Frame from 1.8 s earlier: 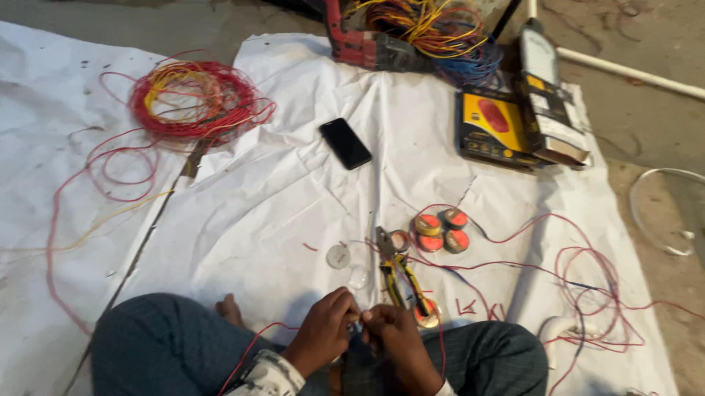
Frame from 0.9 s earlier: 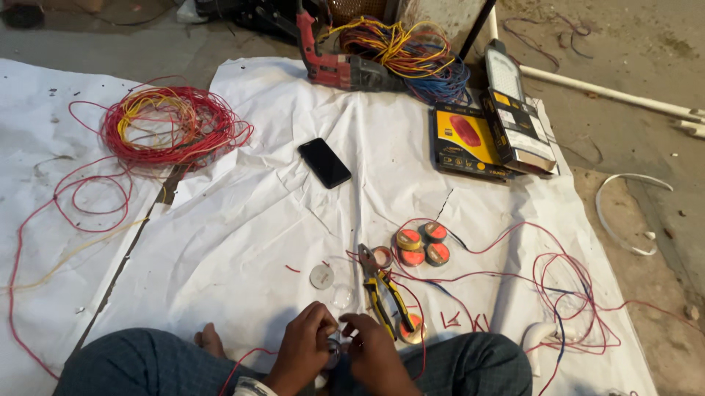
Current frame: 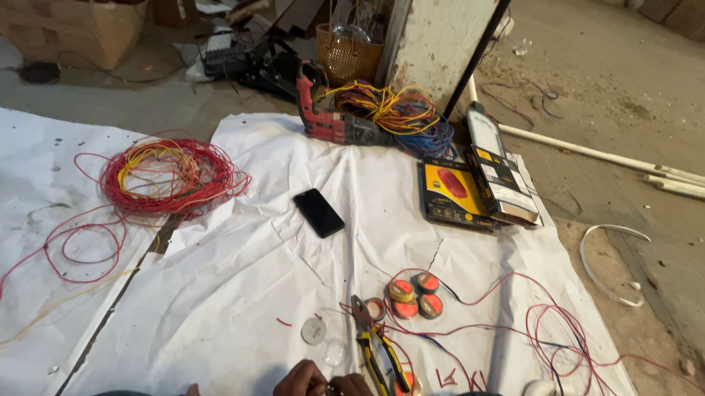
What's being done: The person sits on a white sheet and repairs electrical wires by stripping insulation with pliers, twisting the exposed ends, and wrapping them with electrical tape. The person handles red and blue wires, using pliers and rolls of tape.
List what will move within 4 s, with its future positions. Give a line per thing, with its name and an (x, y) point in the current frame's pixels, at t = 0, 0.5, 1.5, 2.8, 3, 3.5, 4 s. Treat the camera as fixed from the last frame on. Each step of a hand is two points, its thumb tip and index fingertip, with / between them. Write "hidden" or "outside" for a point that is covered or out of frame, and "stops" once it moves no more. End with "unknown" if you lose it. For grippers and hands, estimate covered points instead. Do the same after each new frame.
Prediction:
long red wire: (410, 363) (409, 356) (321, 371) (334, 378) (330, 376) (325, 379) (325, 380)
left hand: (321, 384)/(316, 382) (322, 379)/(315, 382) (319, 368)/(316, 361) (331, 380)/(332, 384) (329, 383)/(323, 377) (323, 376)/(327, 384) (318, 364)/(327, 386)
right hand: (324, 382)/(330, 377) (332, 382)/(336, 377) (333, 370)/(332, 370) (338, 372)/(338, 374) (338, 374)/(339, 375) (333, 379)/(332, 374) (338, 381)/(338, 382)

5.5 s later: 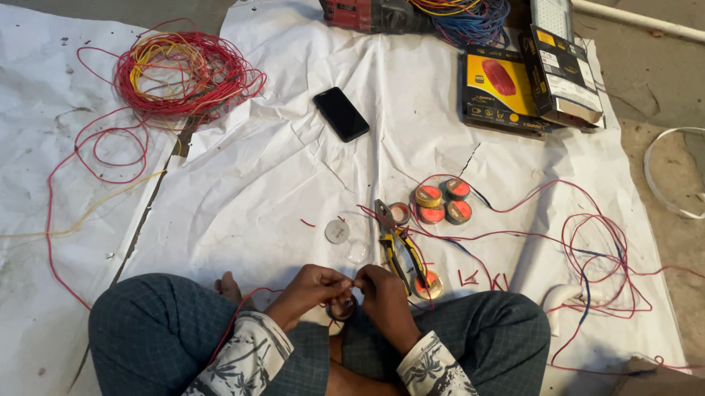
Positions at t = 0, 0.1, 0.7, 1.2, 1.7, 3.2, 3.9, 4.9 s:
long red wire: (354, 284) (355, 285) (358, 277) (360, 284) (340, 263) (342, 248) (343, 261) (355, 263)
blue electrical tape roll: (342, 307) (342, 307) (342, 307) (341, 301) (341, 296) hidden (351, 271) (358, 266)
left hand: (346, 285)/(350, 290) (352, 287)/(354, 289) (350, 274)/(357, 290) (350, 290)/(353, 288) (328, 263)/(329, 265) (336, 250)/(340, 252) (344, 263)/(344, 242) (341, 279)/(355, 262)
right hand: (360, 283)/(362, 282) (361, 284)/(362, 282) (367, 276)/(366, 274) (359, 281)/(360, 285) (333, 323)/(335, 301) (362, 357)/(357, 348) (355, 288)/(351, 282) (369, 264)/(367, 257)

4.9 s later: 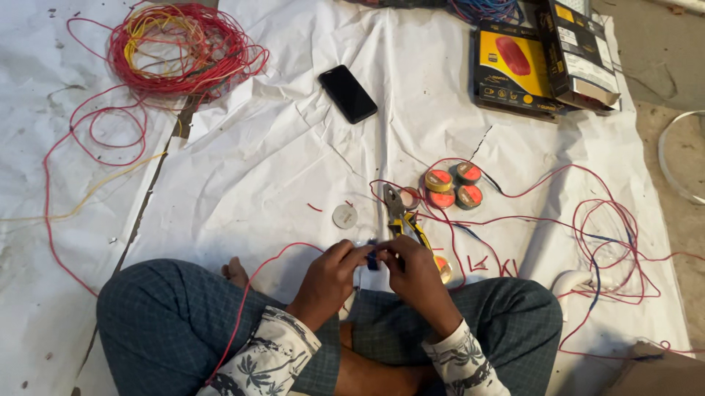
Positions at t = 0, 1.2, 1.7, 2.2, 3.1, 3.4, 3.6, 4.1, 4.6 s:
long red wire: (369, 251) (361, 269) (366, 262) (369, 262) (376, 260) (377, 269) (367, 268) (357, 262) (360, 265)
blue electrical tape roll: (373, 255) (375, 286) (367, 283) (381, 265) (385, 269) (394, 288) (395, 278) (367, 270) (365, 285)
left hand: (355, 268)/(369, 251) (369, 281)/(365, 271) (361, 267)/(359, 268) (372, 276)/(374, 256) (379, 274)/(381, 258) (378, 276)/(377, 271) (366, 276)/(370, 273) (352, 268)/(353, 264) (357, 273)/(365, 259)
right hand: (384, 253)/(382, 245) (383, 283)/(378, 271) (386, 285)/(377, 257) (389, 262)/(386, 263) (401, 272)/(394, 261) (403, 277)/(395, 260) (397, 273)/(398, 260) (377, 269)/(373, 256) (376, 270)/(369, 270)

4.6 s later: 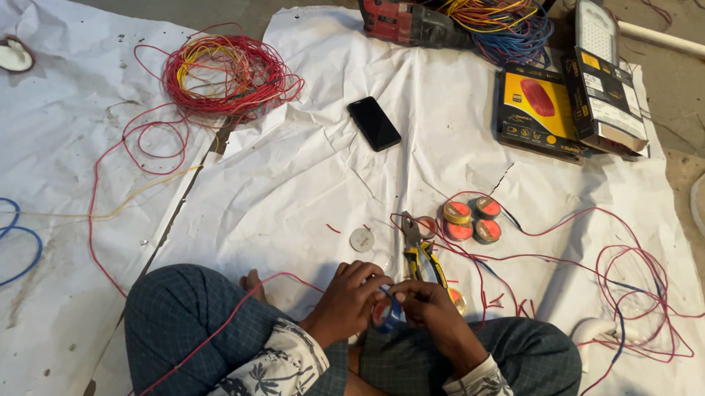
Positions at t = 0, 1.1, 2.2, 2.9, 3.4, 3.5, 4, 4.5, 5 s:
long red wire: (383, 290) (379, 285) (381, 278) (385, 278) (387, 279) (386, 275) (384, 278) (389, 281) (386, 276)
blue electrical tape roll: (387, 312) (375, 265) (370, 263) (365, 263) (375, 288) (365, 260) (385, 292) (374, 271) (371, 269)
left hand: (381, 298)/(390, 284) (375, 271)/(373, 263) (369, 268)/(367, 256) (365, 258)/(362, 260) (381, 279)/(377, 272) (367, 258)/(362, 263) (376, 292)/(388, 268) (369, 260)/(367, 245) (375, 267)/(371, 261)
right hand: (399, 298)/(391, 297) (392, 291)/(389, 283) (389, 283)/(387, 269) (387, 285)/(389, 274) (389, 277)/(382, 279) (386, 276)/(384, 278) (396, 276)/(397, 273) (383, 286)/(387, 272) (392, 279)/(386, 272)

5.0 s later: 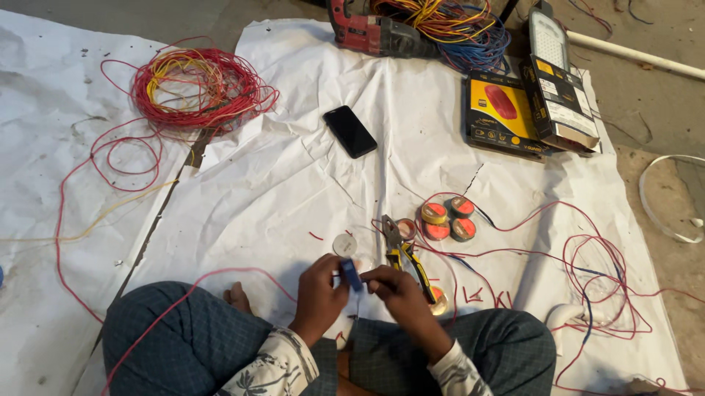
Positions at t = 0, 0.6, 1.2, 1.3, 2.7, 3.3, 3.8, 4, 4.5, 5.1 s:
long red wire: (366, 280) (369, 272) (362, 277) (360, 270) (354, 287) (345, 249) (341, 248) (302, 226) (344, 245) (355, 242)
blue electrical tape roll: (350, 275) (361, 283) (351, 269) (344, 267) (341, 285) hidden hidden hidden hidden (366, 319)
left hand: (354, 272)/(351, 267) (362, 284)/(364, 270) (357, 280)/(360, 284) (351, 277)/(359, 278) (357, 285)/(356, 286) (348, 254)/(345, 252) (340, 245)/(335, 251) (308, 223)/(307, 229) (341, 242)/(344, 254) (305, 257)/(317, 255)
right hand: (372, 283)/(365, 277) (372, 271)/(372, 266) (351, 305)/(364, 273) (353, 304)/(361, 267) (359, 290)/(351, 300) (348, 256)/(346, 259) (344, 253)/(341, 262) (320, 313)/(320, 317) (344, 316)/(350, 290) (494, 219)/(484, 214)

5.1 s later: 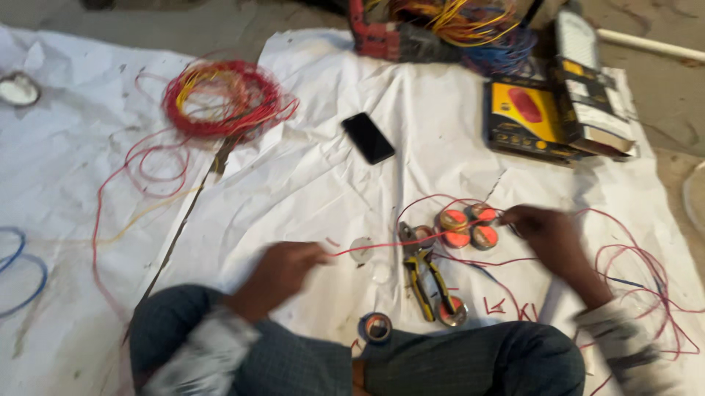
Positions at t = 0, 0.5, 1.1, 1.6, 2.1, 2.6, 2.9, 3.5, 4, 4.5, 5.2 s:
long red wire: (369, 246) (369, 235) (445, 229) (461, 234) (396, 255) (369, 271) (373, 280) (374, 282) (381, 285) (386, 292) (321, 225)
left hand: (318, 260)/(330, 258) (270, 244)/(267, 248) (229, 243)/(231, 218) (400, 259)/(405, 277) (331, 261)/(337, 265) (358, 277)/(357, 276) (369, 285)/(367, 283) (372, 288)/(371, 288) (376, 288)/(379, 288) (381, 297)/(379, 293) (304, 231)/(316, 215)
right hand: (516, 225)/(504, 220) (677, 217)/(669, 214) (704, 239)/(694, 241) (626, 200)/(623, 200) (602, 243)/(602, 241) (462, 269)/(455, 239) (378, 283)/(380, 264) (379, 290)/(381, 281) (382, 294)/(392, 278) (390, 305)/(393, 297) (488, 263)/(483, 242)

